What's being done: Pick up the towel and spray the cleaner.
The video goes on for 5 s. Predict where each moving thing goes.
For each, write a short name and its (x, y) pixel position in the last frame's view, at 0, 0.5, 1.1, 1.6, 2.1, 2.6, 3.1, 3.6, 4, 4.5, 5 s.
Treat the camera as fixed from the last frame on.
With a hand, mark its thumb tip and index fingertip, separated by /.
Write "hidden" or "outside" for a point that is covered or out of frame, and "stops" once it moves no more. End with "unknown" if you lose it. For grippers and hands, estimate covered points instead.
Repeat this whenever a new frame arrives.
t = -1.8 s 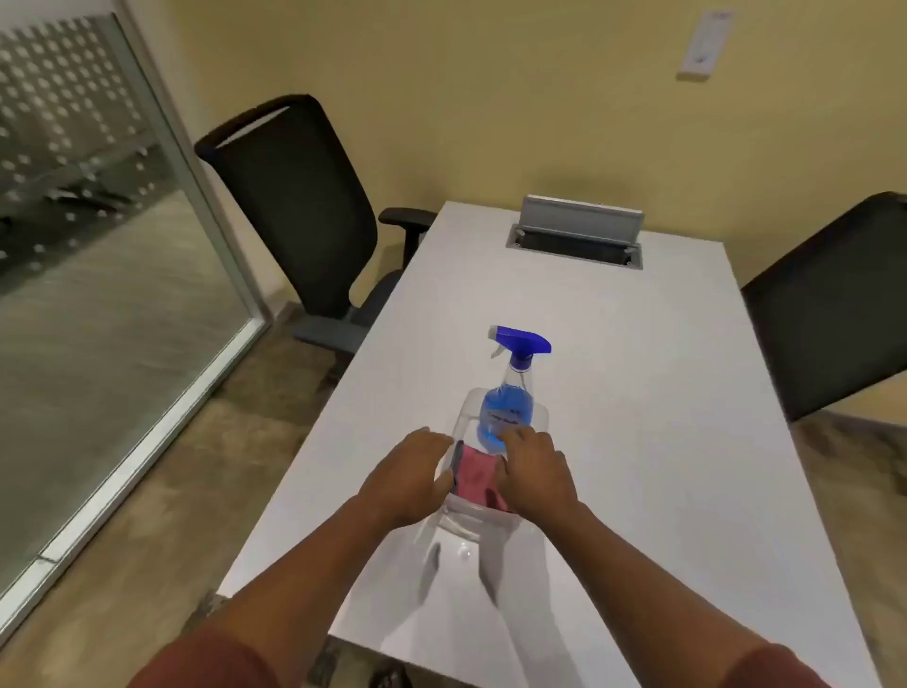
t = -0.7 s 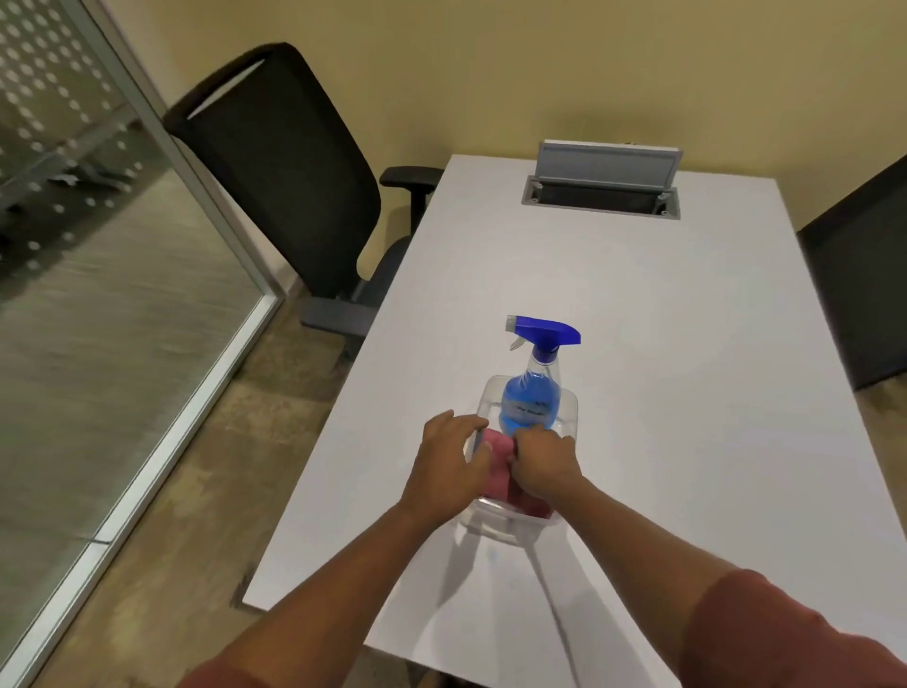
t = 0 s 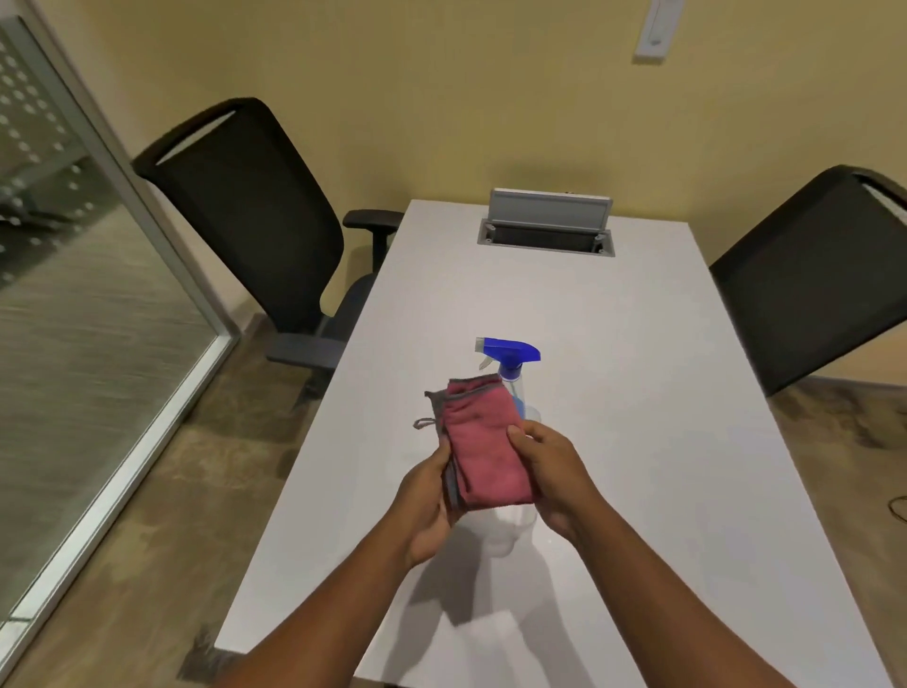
pink and grey towel: (480, 443) (465, 462) (470, 442) (472, 466) (448, 451) (442, 455) (410, 445) (411, 425) (414, 414) (416, 418) (415, 424)
blue spray bottle: (513, 389) (513, 389) (513, 389) (513, 389) (513, 389) (513, 389) (500, 405) (513, 425) (529, 489) (522, 537) (528, 520)
left hand: (453, 438)/(482, 437) (453, 453)/(465, 450) (433, 445)/(386, 425) (480, 450)/(446, 388) (460, 425)/(465, 422) (421, 415)/(442, 424) (388, 403)/(414, 413) (394, 387)/(419, 395) (398, 379)/(419, 385) (399, 383)/(421, 388) (399, 390)/(418, 394)
right hand: (507, 429)/(493, 429) (463, 460)/(473, 444) (494, 441)/(487, 448) (467, 443)/(473, 432) (457, 368)/(458, 361) (514, 390)/(527, 366) (509, 364)/(517, 361) (501, 374)/(498, 361) (481, 437)/(493, 440) (460, 485)/(474, 483) (474, 441)/(482, 435)

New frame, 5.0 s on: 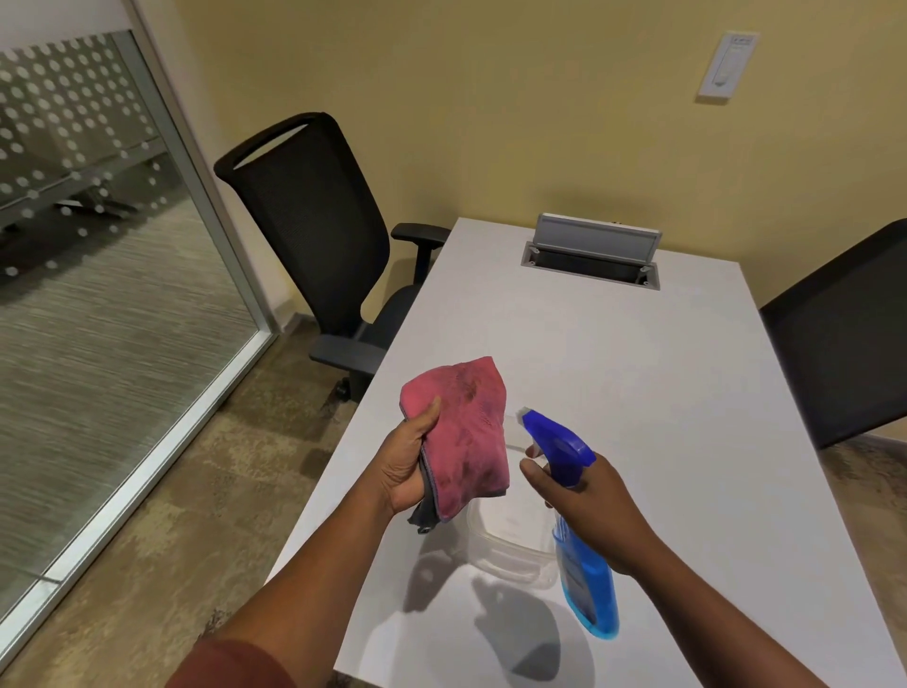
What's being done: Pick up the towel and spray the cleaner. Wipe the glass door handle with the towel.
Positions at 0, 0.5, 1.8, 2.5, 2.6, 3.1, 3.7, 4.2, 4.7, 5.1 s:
pink and grey towel: (459, 437) (462, 439) (441, 461) (426, 476) (428, 473) (444, 469) (444, 471) (422, 516) (413, 649) outside
blue spray bottle: (580, 546) (582, 550) (569, 464) (531, 432) stops
left hand: (446, 401)/(461, 408) (447, 403)/(464, 408) (427, 424)/(445, 430) (417, 436)/(440, 445) (418, 435)/(441, 443) (430, 432)/(449, 440) (425, 432)/(446, 436) (405, 477)/(436, 476) (365, 602)/(377, 576) outside
right hand: (522, 460)/(529, 456) (525, 463)/(534, 467) (553, 398)/(560, 383) (518, 414)/(512, 396) (520, 415)/(514, 395) (526, 415)/(521, 397) (544, 431)/(552, 425) (449, 491)/(438, 480) (427, 599)/(401, 595) outside

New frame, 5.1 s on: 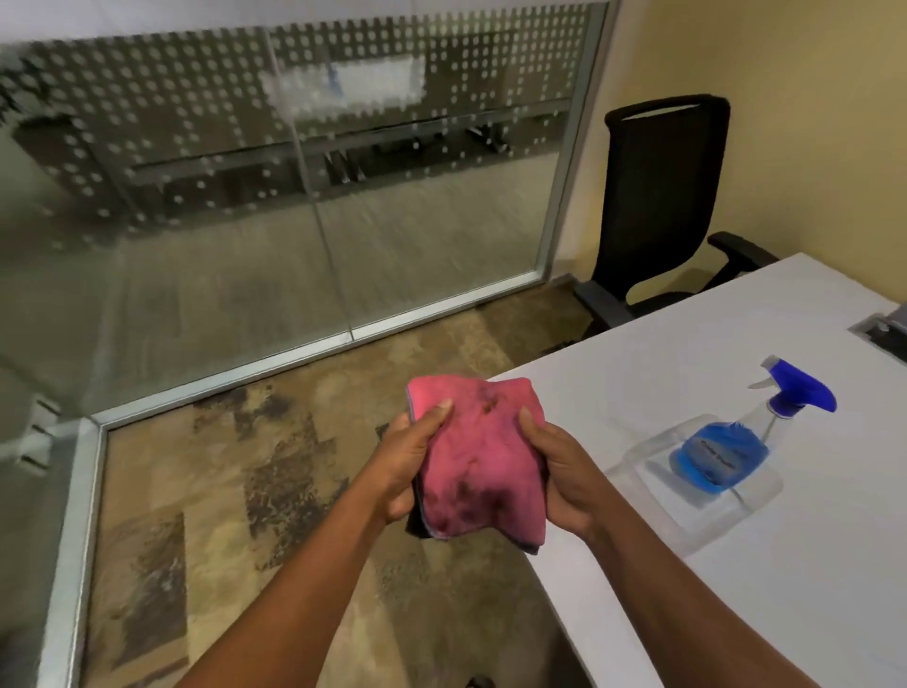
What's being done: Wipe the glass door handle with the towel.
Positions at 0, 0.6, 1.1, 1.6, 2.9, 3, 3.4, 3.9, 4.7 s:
pink and grey towel: (479, 458) (275, 620) outside hidden hidden hidden hidden hidden hidden
left hand: (454, 405)/(459, 407) (203, 584)/(212, 565) outside unknown
right hand: (512, 403)/(481, 410) (298, 553)/(274, 557) outside unknown

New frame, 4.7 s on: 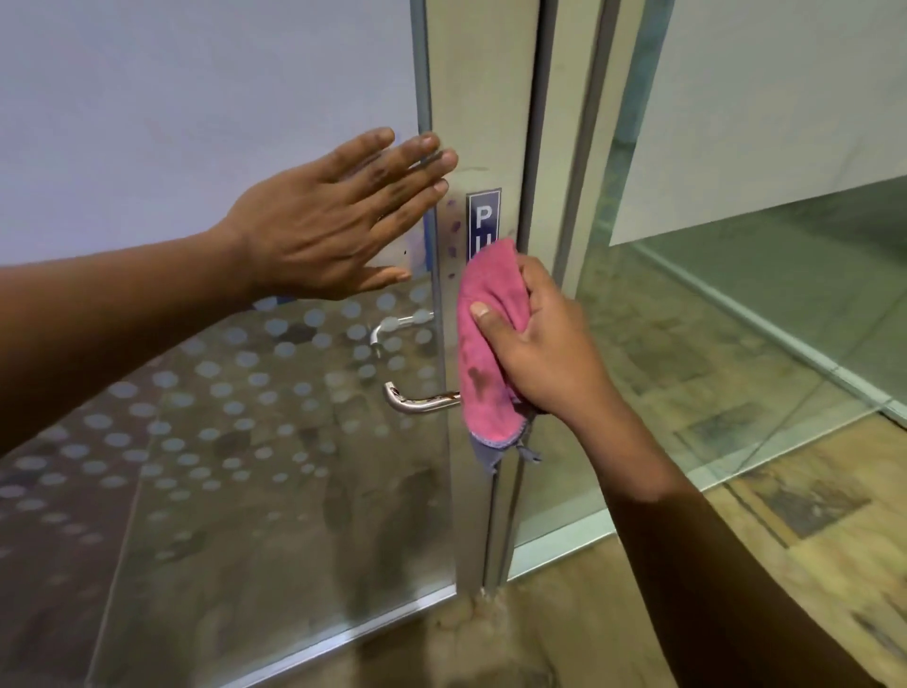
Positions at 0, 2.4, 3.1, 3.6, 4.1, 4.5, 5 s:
pink and grey towel: (490, 348) (473, 235) (485, 311) (483, 316) (489, 316) (475, 349) (449, 366)
right hand: (474, 298)/(499, 246) (478, 247)/(472, 198) (516, 281)/(488, 247) (525, 270)/(492, 226) (530, 264)/(501, 220) (508, 297)/(481, 268) (475, 319)/(445, 286)

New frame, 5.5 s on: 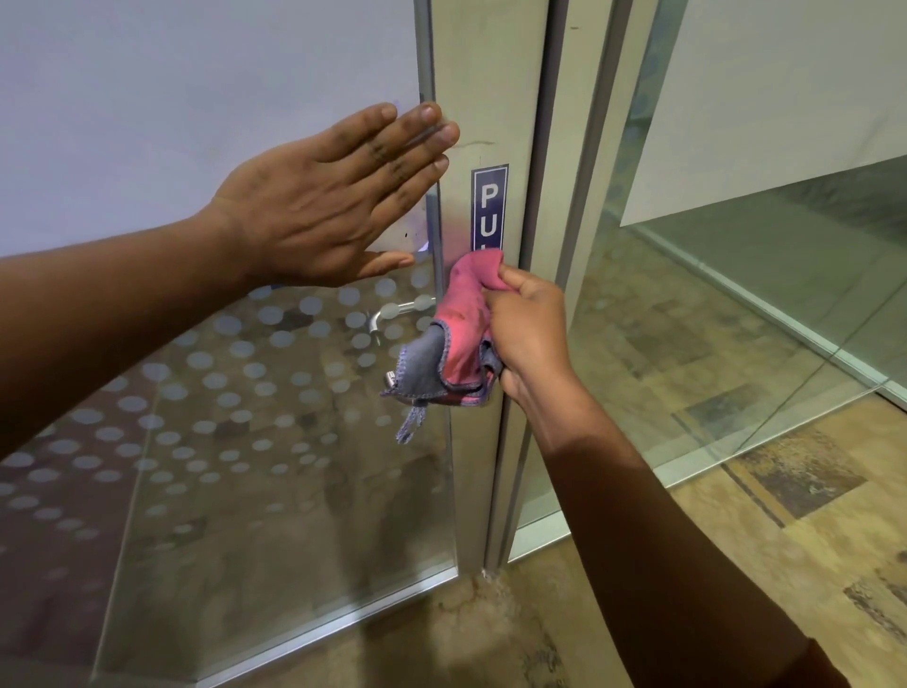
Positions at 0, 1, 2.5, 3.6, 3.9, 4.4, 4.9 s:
pink and grey towel: (456, 336) (528, 380) (534, 404) (506, 425) (486, 438) (502, 420) (498, 433)
left hand: (420, 251)/(449, 130) (417, 250)/(445, 130) (417, 250)/(446, 130) (418, 258)/(453, 149) stops
right hand: (473, 295)/(475, 263) (511, 327)/(483, 310) (525, 355)/(490, 341) (501, 379)/(497, 392) (497, 390)/(491, 394) (488, 358)/(478, 369) (511, 386)/(506, 395)

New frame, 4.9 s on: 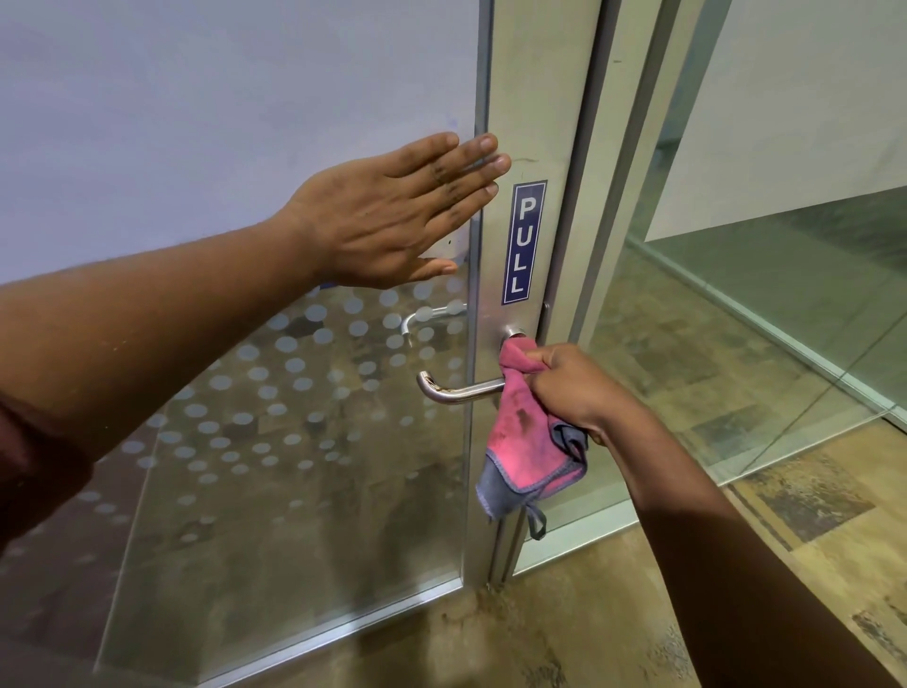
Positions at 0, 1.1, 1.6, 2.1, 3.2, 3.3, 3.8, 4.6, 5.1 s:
pink and grey towel: (526, 433) (414, 460) (374, 497) (430, 537) (522, 432) (514, 415) (501, 433) (502, 459) (579, 411)
right hand: (539, 388)/(534, 396) (454, 407)/(449, 401) (419, 445)/(392, 446) (441, 472)/(432, 488) (549, 376)/(531, 362) (547, 376)/(526, 352) (520, 365)/(512, 346) (513, 375)/(492, 360) (546, 340)/(534, 339)

